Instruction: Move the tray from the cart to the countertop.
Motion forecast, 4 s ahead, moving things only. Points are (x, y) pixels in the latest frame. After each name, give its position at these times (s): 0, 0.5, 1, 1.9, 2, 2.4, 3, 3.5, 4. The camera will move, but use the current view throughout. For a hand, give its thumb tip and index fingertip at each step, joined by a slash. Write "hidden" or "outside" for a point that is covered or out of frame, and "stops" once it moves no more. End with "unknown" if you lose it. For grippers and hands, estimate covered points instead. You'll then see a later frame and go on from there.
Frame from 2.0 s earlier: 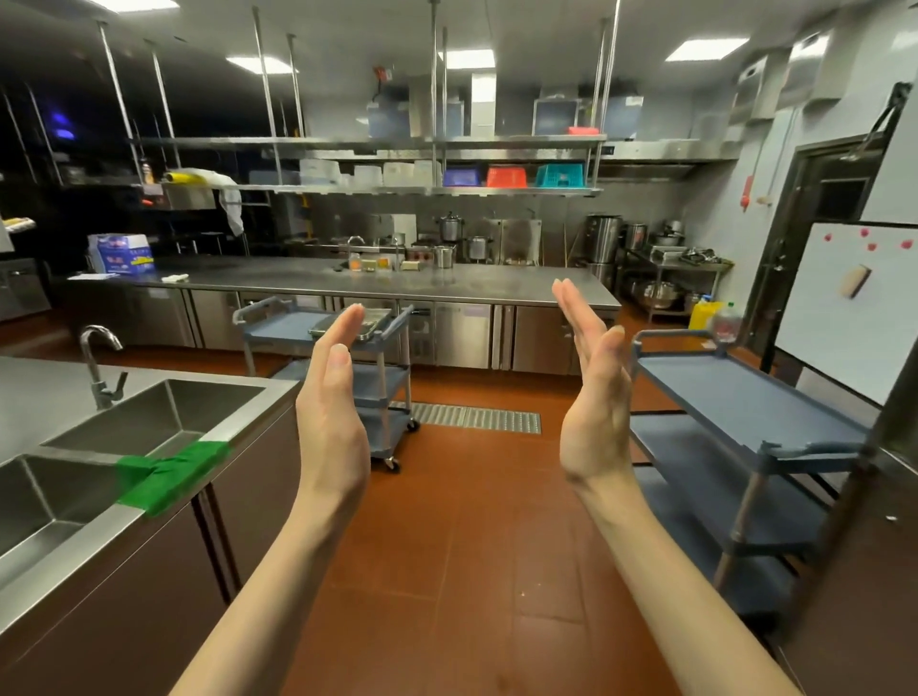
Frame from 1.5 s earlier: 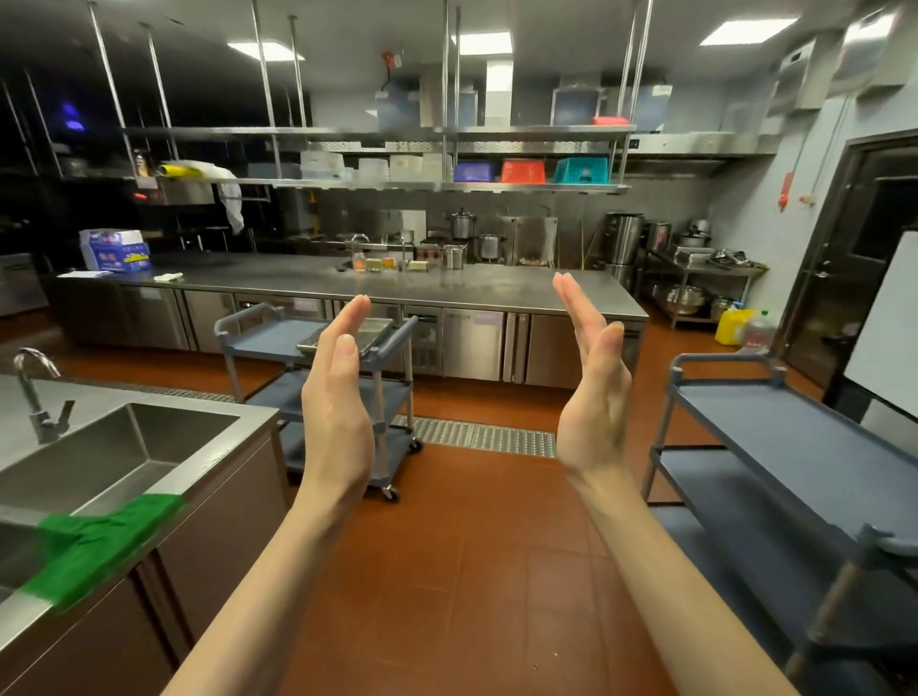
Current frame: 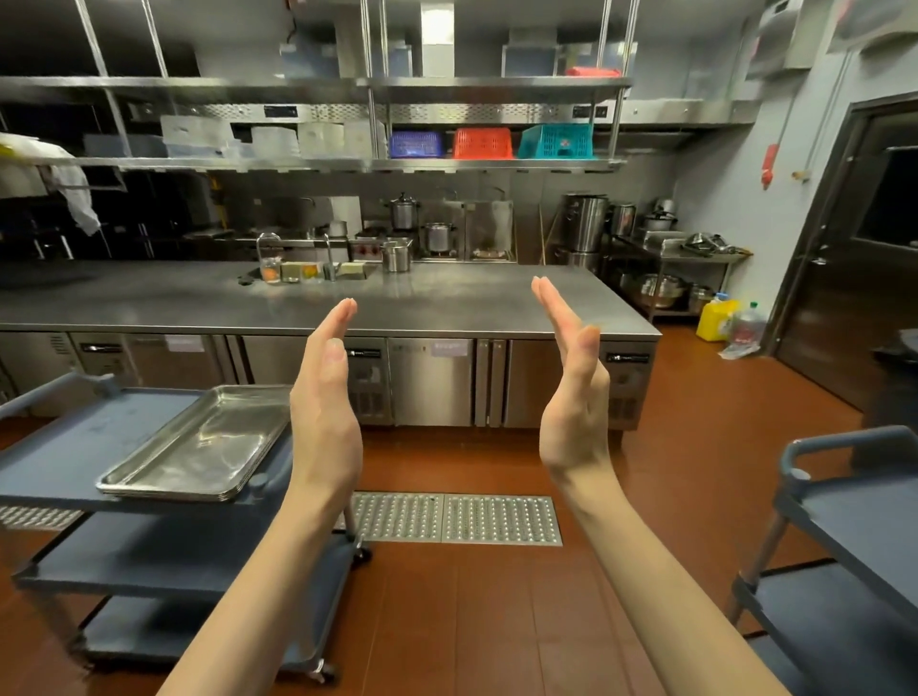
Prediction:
left hand: (332, 343)/(346, 304) (382, 284)/(388, 263) (381, 245)/(385, 231) (385, 222)/(384, 214) (381, 222)/(380, 215) (352, 223)/(349, 218) (308, 217)/(303, 213) (263, 213)/(256, 208) (218, 223)/(205, 220)
right hand: (586, 327)/(541, 290) (535, 266)/(510, 252) (478, 235)/(466, 228) (452, 216)/(438, 213) (445, 215)/(432, 212) (405, 210)/(395, 209) (354, 207)/(342, 207) (304, 205)/(286, 206) (246, 212)/(222, 213)

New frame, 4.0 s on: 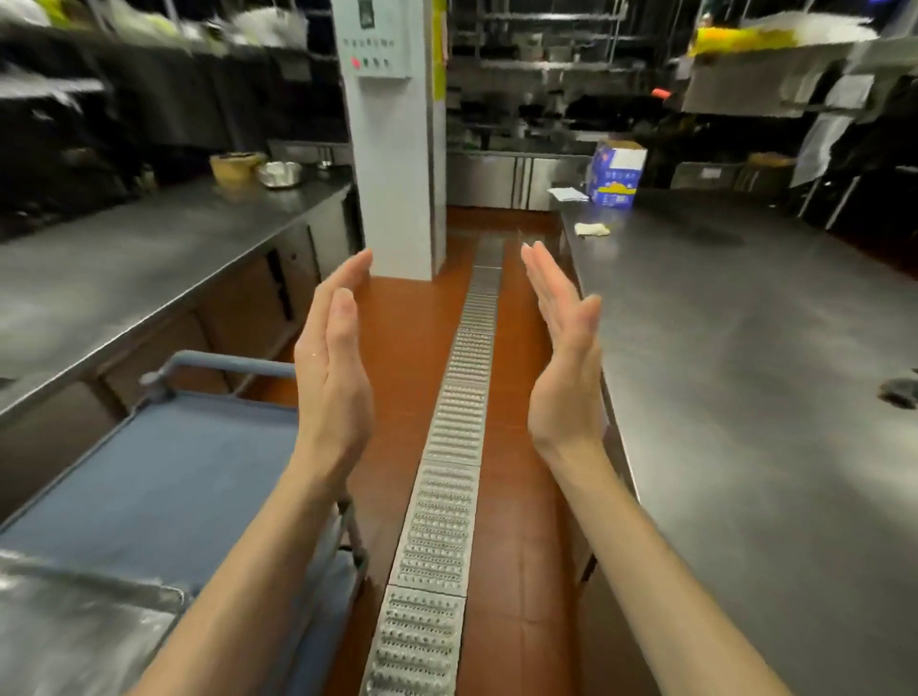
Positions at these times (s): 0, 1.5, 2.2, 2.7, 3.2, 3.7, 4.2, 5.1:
stainless steel tray: (72, 631) (72, 631) (72, 631) outside outside outside outside (65, 529)
left hand: (341, 292)/(366, 255) outside outside outside outside outside outside outside
right hand: (586, 292)/(532, 249) outside (8, 499)/outside (62, 576)/(54, 568) (103, 588)/(103, 575) (110, 589)/(136, 568) (80, 575)/(102, 574) (160, 461)/(188, 473)

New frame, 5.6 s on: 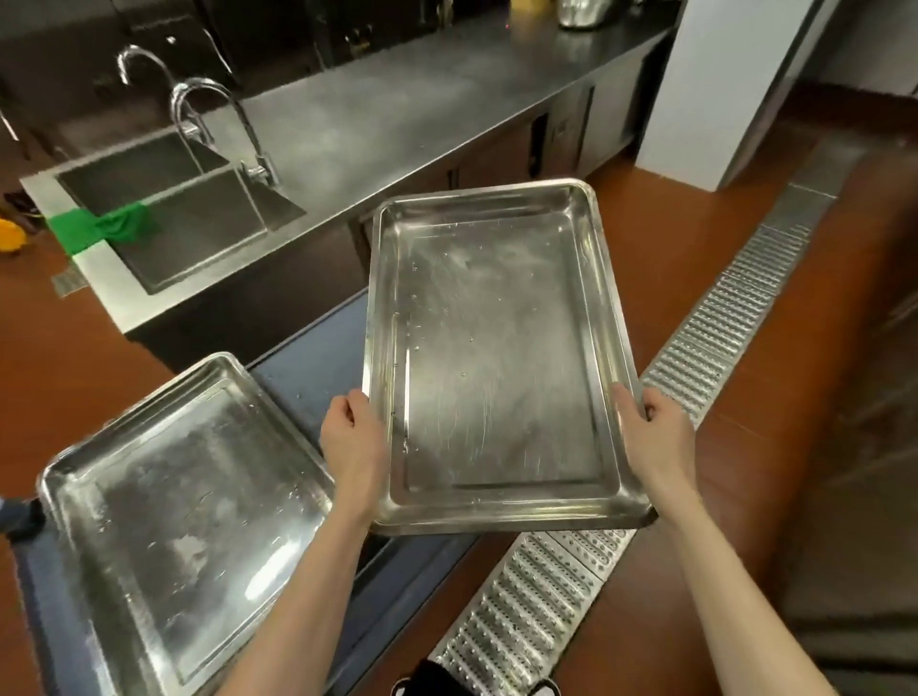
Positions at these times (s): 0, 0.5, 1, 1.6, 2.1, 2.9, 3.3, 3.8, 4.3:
stainless steel tray: (498, 352) (765, 374) outside outside outside outside outside outside outside
left hand: (356, 398)/(370, 422) (589, 363)/(599, 397) (792, 354)/(788, 388) outside outside outside outside outside outside
right hand: (616, 382)/(637, 423) outside outside outside unknown

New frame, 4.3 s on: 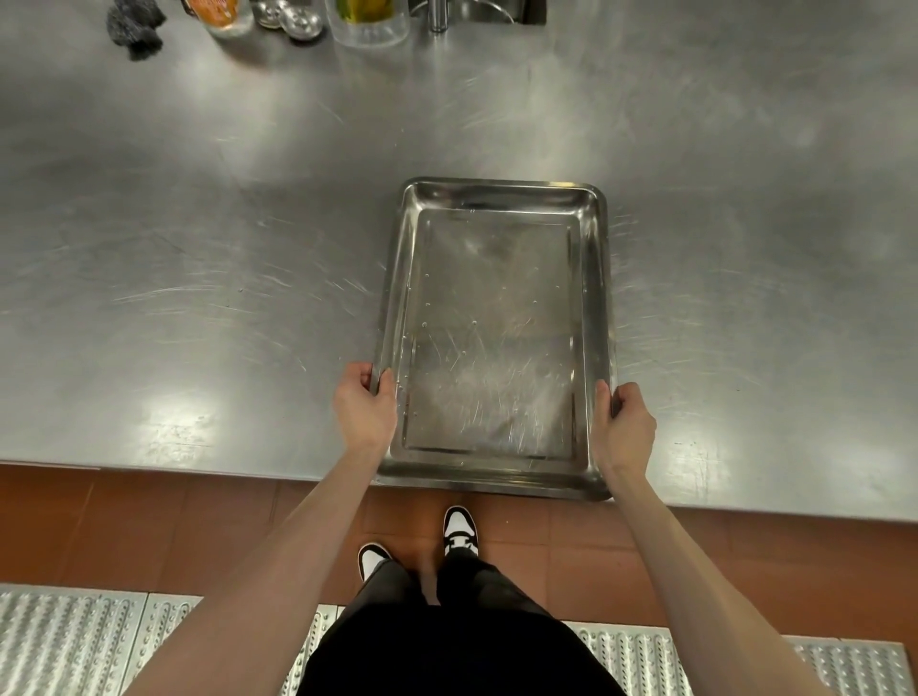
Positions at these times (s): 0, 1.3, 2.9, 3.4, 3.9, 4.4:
stainless steel tray: (498, 332) (513, 351) hidden hidden hidden hidden
left hand: (385, 376)/(384, 383) (302, 240)/(312, 188) unknown
right hand: (606, 385)/(609, 414) (770, 268)/(723, 212) unknown

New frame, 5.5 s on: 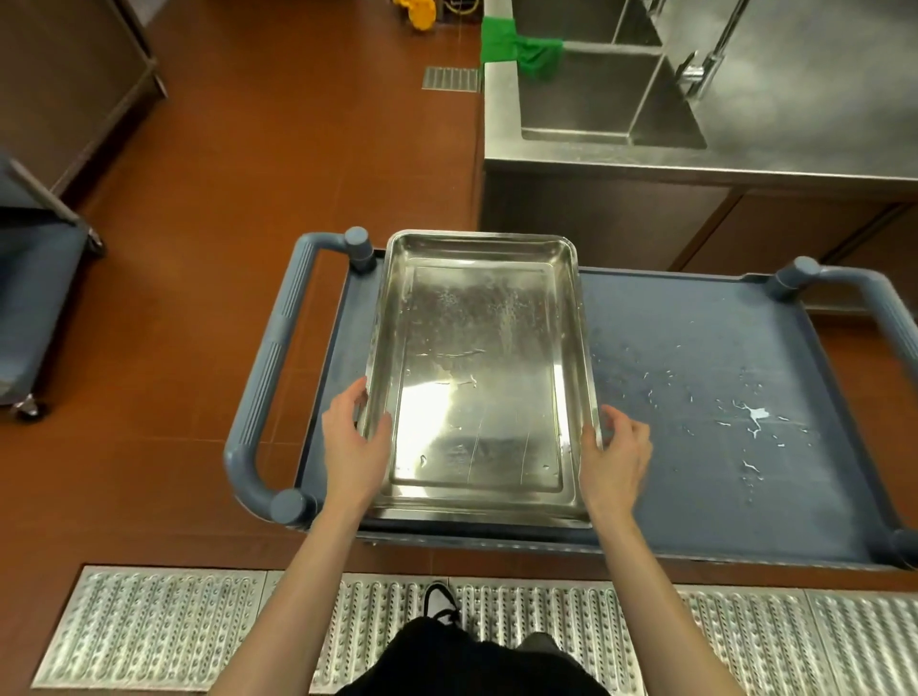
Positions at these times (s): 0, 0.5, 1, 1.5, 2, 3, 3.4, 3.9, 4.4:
stainless steel tray: (480, 367) (480, 371) (480, 372) (481, 373) (539, 367) outside outside outside outside
left hand: (387, 414)/(369, 381) (372, 415)/(360, 400) (364, 418)/(353, 426) (355, 398)/(350, 429) (404, 400)/(393, 429) (755, 548)/(730, 570) outside/(909, 667) outside outside
right hand: (589, 426)/(601, 410) (584, 432)/(603, 440) (586, 428)/(602, 446) (590, 417)/(606, 457) (681, 427)/(681, 483) outside outside outside unknown

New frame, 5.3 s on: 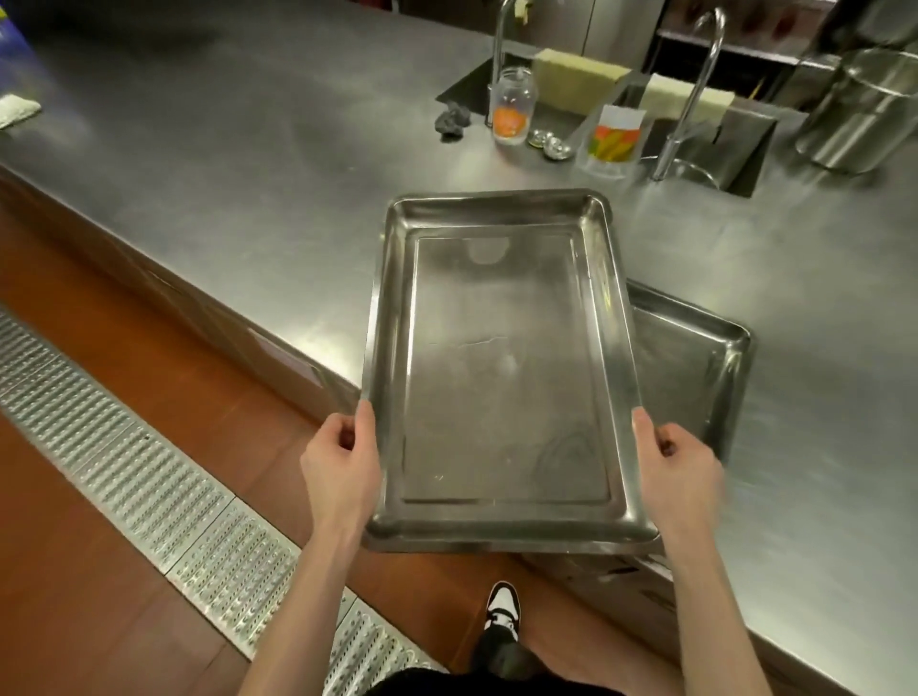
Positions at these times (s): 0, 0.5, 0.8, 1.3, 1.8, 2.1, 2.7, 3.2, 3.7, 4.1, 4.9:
stainless steel tray: (506, 366) (643, 350) (660, 366) (657, 372) (641, 388) (639, 391) (642, 393) (659, 395) stops
left hand: (361, 400)/(372, 440) (500, 370)/(493, 404) (521, 390)/(509, 396) (530, 388)/(526, 396) (525, 397)/(520, 394) (524, 402)/(518, 398) (523, 404)/(522, 404) (536, 352)/(525, 337) (493, 285)/(494, 259) (322, 304)/(311, 270) outside
right hand: (644, 410)/(659, 468) (745, 430)/(746, 481) (739, 465)/(756, 506) (727, 477)/(730, 513) (719, 488)/(731, 491) (713, 494)/(722, 493) (706, 494)/(717, 492) (765, 461)/(771, 462) (758, 324)/(734, 291) (619, 241)/(562, 211) outside

